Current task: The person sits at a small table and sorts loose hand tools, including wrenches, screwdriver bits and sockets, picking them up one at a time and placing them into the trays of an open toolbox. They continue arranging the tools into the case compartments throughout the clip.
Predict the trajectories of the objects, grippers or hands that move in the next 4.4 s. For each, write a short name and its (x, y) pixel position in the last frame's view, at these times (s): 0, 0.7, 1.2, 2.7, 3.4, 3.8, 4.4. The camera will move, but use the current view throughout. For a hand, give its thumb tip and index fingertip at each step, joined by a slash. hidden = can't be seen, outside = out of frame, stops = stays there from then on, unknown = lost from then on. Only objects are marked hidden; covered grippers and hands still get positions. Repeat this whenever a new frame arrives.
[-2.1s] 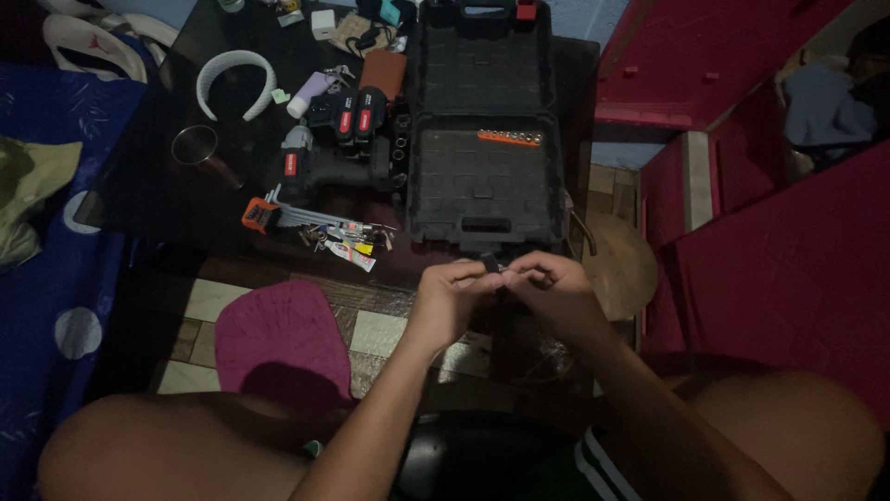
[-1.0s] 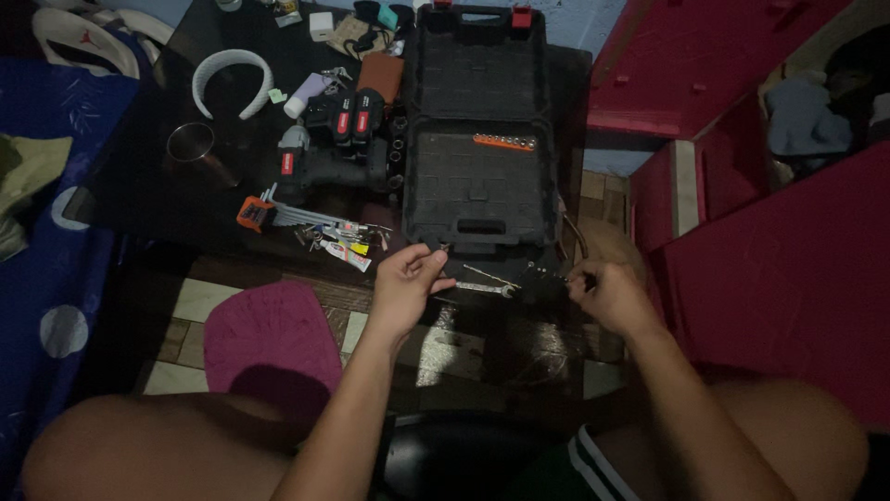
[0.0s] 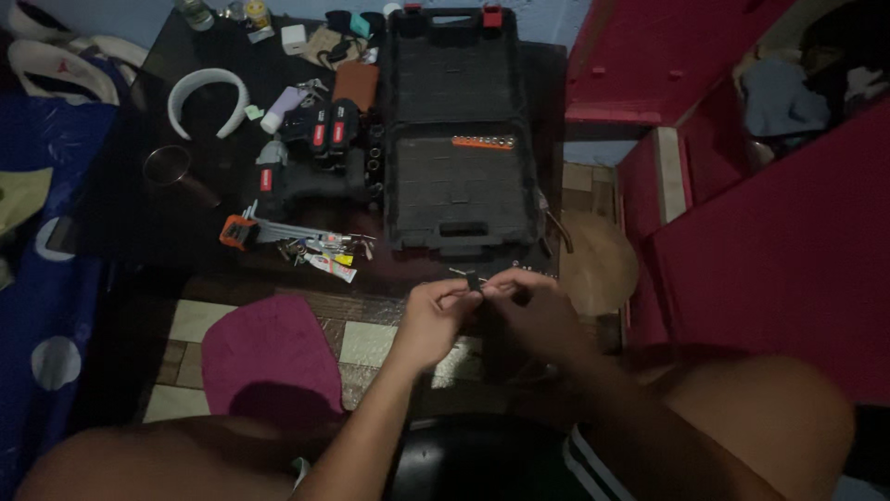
black bit holder: (473, 281) (411, 262) (411, 255) (488, 293) (531, 289) (528, 289) hidden
left hand: (476, 300)/(481, 302) (417, 268)/(419, 258) (417, 265)/(416, 256) (470, 280)/(466, 286) (508, 288)/(510, 285) (502, 290)/(503, 284) (470, 204)/(465, 199)
right hand: (490, 294)/(489, 290) (571, 275)/(575, 267) (562, 279)/(560, 265) (511, 296)/(501, 284) (558, 290)/(556, 289) (552, 301)/(558, 295) (587, 268)/(593, 269)

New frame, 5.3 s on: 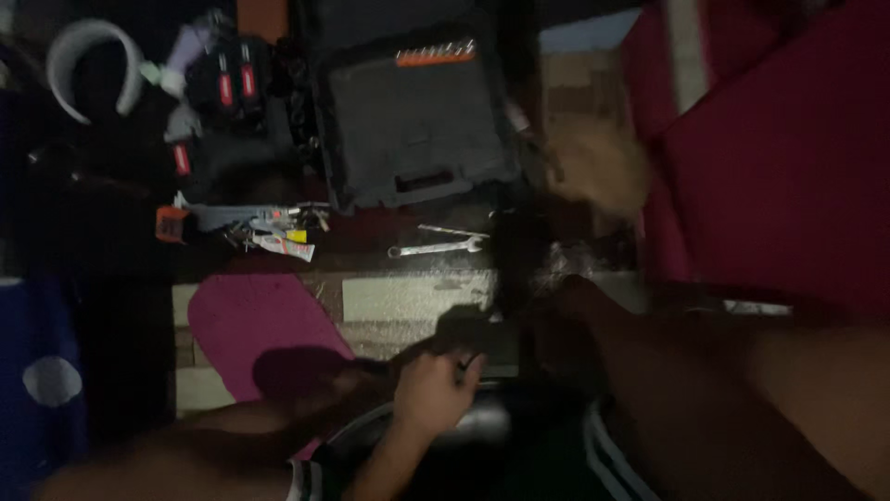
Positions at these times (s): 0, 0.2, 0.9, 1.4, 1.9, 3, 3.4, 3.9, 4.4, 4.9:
orange socket rail: (435, 54) (435, 54) (435, 54) (435, 54) (435, 54) (435, 54) (435, 54) (435, 54) (435, 54) (457, 60)
left hand: (478, 357)/(465, 359) (474, 340)/(464, 352) (439, 327)/(431, 340) (467, 362)/(464, 364) (466, 342)/(464, 339) (467, 350)/(465, 349) (471, 346)/(465, 346) (468, 346)/(463, 349) (463, 281)/(463, 281) (433, 89)/(446, 51)
right hand: (550, 301)/(559, 299) (500, 291)/(507, 289) (510, 265)/(517, 265) (546, 223)/(552, 222) (558, 227)/(560, 217) (518, 218)/(512, 208) (542, 211)/(535, 198) (538, 208)/(526, 195) (533, 180)/(535, 151) (531, 163)/(538, 133)

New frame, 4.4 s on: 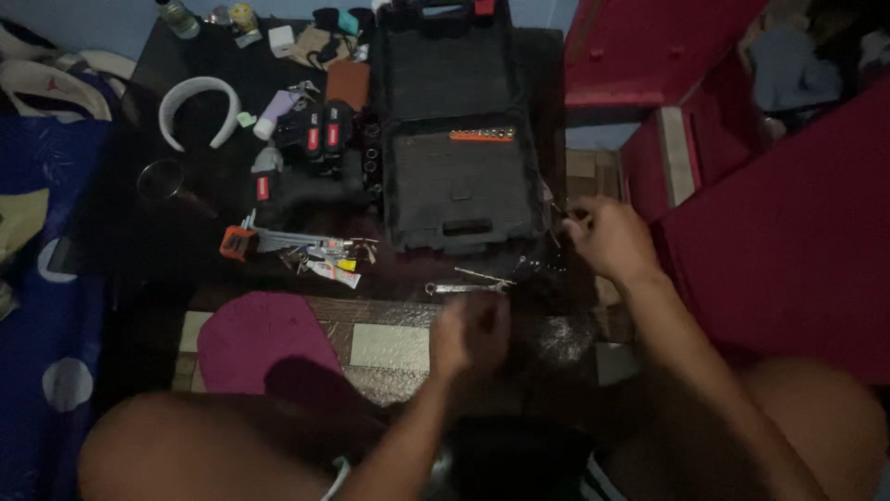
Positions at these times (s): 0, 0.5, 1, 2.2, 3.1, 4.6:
orange socket rail: (481, 135) (506, 126) (476, 124) (378, 170) (380, 172) (420, 177)
needle-nose pliers: (558, 214) (561, 201) (564, 200) (453, 241) (461, 232) (451, 238)
left hand: (499, 309)/(499, 309) (482, 147)/(497, 118) (472, 137)/(463, 128) (376, 175)/(383, 154) (383, 181)/(382, 154) (418, 202)/(426, 175)
right hand: (568, 226)/(571, 203) (562, 217)/(569, 193) (557, 224)/(571, 206) (464, 300)/(433, 248) (471, 278)/(447, 231) (446, 254)/(464, 292)

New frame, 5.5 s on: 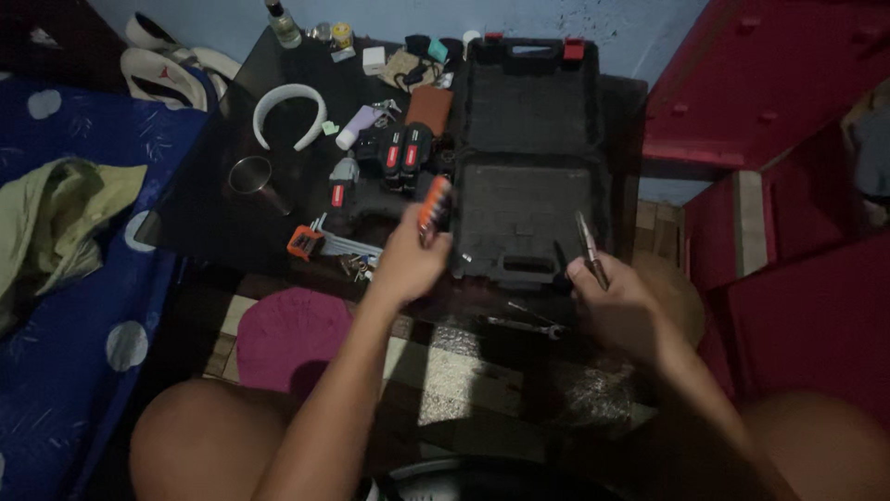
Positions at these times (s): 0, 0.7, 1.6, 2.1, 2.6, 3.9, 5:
orange socket rail: (435, 206) (503, 252) (402, 265) (393, 260) (417, 255) (436, 258) (446, 271)
needle-nose pliers: (591, 252) (593, 253) (483, 282) (462, 291) (496, 285) (483, 296) (499, 305)
small chrome socket: (466, 257) hidden (455, 266) (458, 280) (460, 298) stops
left hand: (443, 237)/(435, 217) (487, 237)/(487, 238) (403, 260)/(421, 250) (407, 267)/(412, 245) (434, 261)/(432, 232) (448, 274)/(457, 256) (464, 291)/(467, 270)
right hand: (569, 264)/(573, 285) (575, 263)/(571, 269) (487, 298)/(491, 301) (485, 291)/(468, 283) (489, 305)/(470, 305) (487, 314)/(489, 329) (503, 325)/(502, 330)

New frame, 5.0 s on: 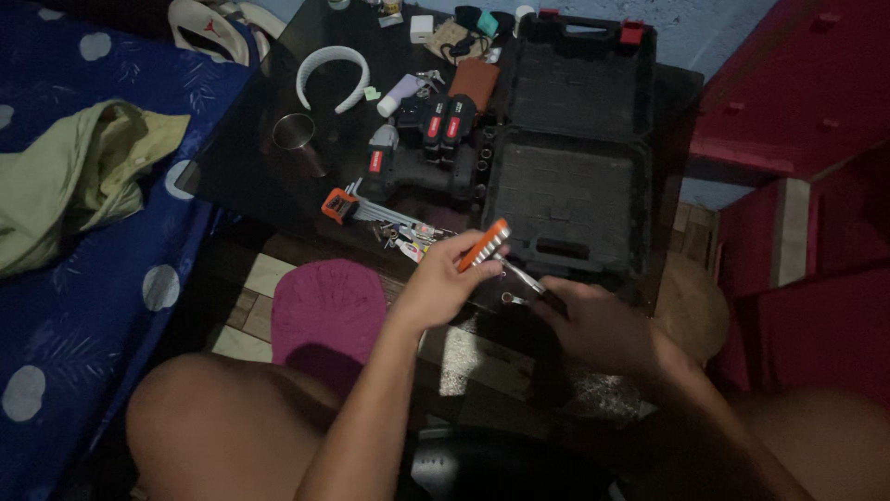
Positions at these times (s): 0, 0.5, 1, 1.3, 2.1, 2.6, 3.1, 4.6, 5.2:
orange socket rail: (483, 246) (494, 261) (449, 240) (435, 234) (447, 227) (479, 231) (485, 237) (499, 248) (449, 222)
needle-nose pliers: (533, 285) (556, 245) (532, 254) (508, 268) (528, 255) (524, 290) (523, 284) (571, 241) (514, 276)
small chrome socket: (498, 257) (522, 259) (511, 232) (483, 258) (501, 276) stops
small chrome socket: hidden hidden hidden hidden hidden hidden hidden (527, 255) (488, 260)
left hand: (500, 267)/(505, 247) (517, 275)/(517, 260) (479, 246)/(482, 244) (459, 240)/(461, 242) (456, 235)/(461, 210) (488, 248)/(500, 222) (492, 256)/(510, 241) (524, 264)/(521, 250) (471, 233)/(474, 224)
right hand: (536, 305)/(532, 311) (525, 256)/(519, 266) (529, 272)/(534, 274) (526, 274)/(522, 270) (521, 269)/(518, 277) (521, 312)/(506, 308) (518, 305)/(522, 327) (540, 259)/(533, 272) (518, 283)/(524, 278)

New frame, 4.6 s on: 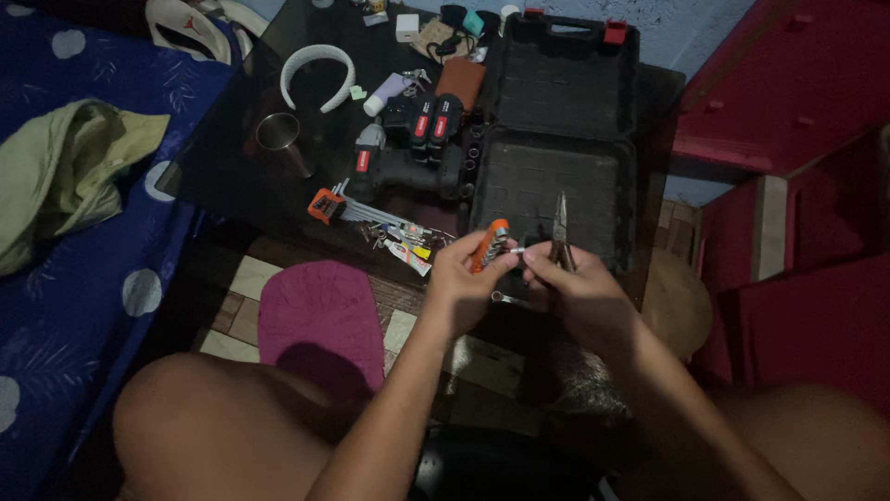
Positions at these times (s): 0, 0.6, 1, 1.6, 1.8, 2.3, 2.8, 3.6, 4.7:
orange socket rail: (489, 245) (440, 219) (441, 227) (462, 232) (471, 232) (479, 234) (457, 232) (473, 242) (446, 248)
needle-nose pliers: (562, 237) (505, 273) (500, 270) (540, 254) (521, 281) (513, 284) (496, 277) (528, 287) (522, 271)
small chrome socket: (517, 252) (479, 257) (476, 258) (500, 274) stops
left hand: (515, 260)/(512, 246) (462, 230)/(465, 221) (459, 229)/(464, 222) (457, 231)/(472, 212) (467, 232)/(482, 213) (478, 241)/(495, 226) (464, 239)/(477, 224) (491, 264)/(494, 255) (456, 239)/(465, 223)
right hand: (531, 255)/(524, 268) (509, 280)/(515, 275) (508, 274)/(513, 272) (519, 267)/(505, 263) (509, 304)/(497, 300) (509, 307)/(491, 306) (488, 294)/(507, 317) (527, 309)/(527, 314) (516, 278)/(525, 275)

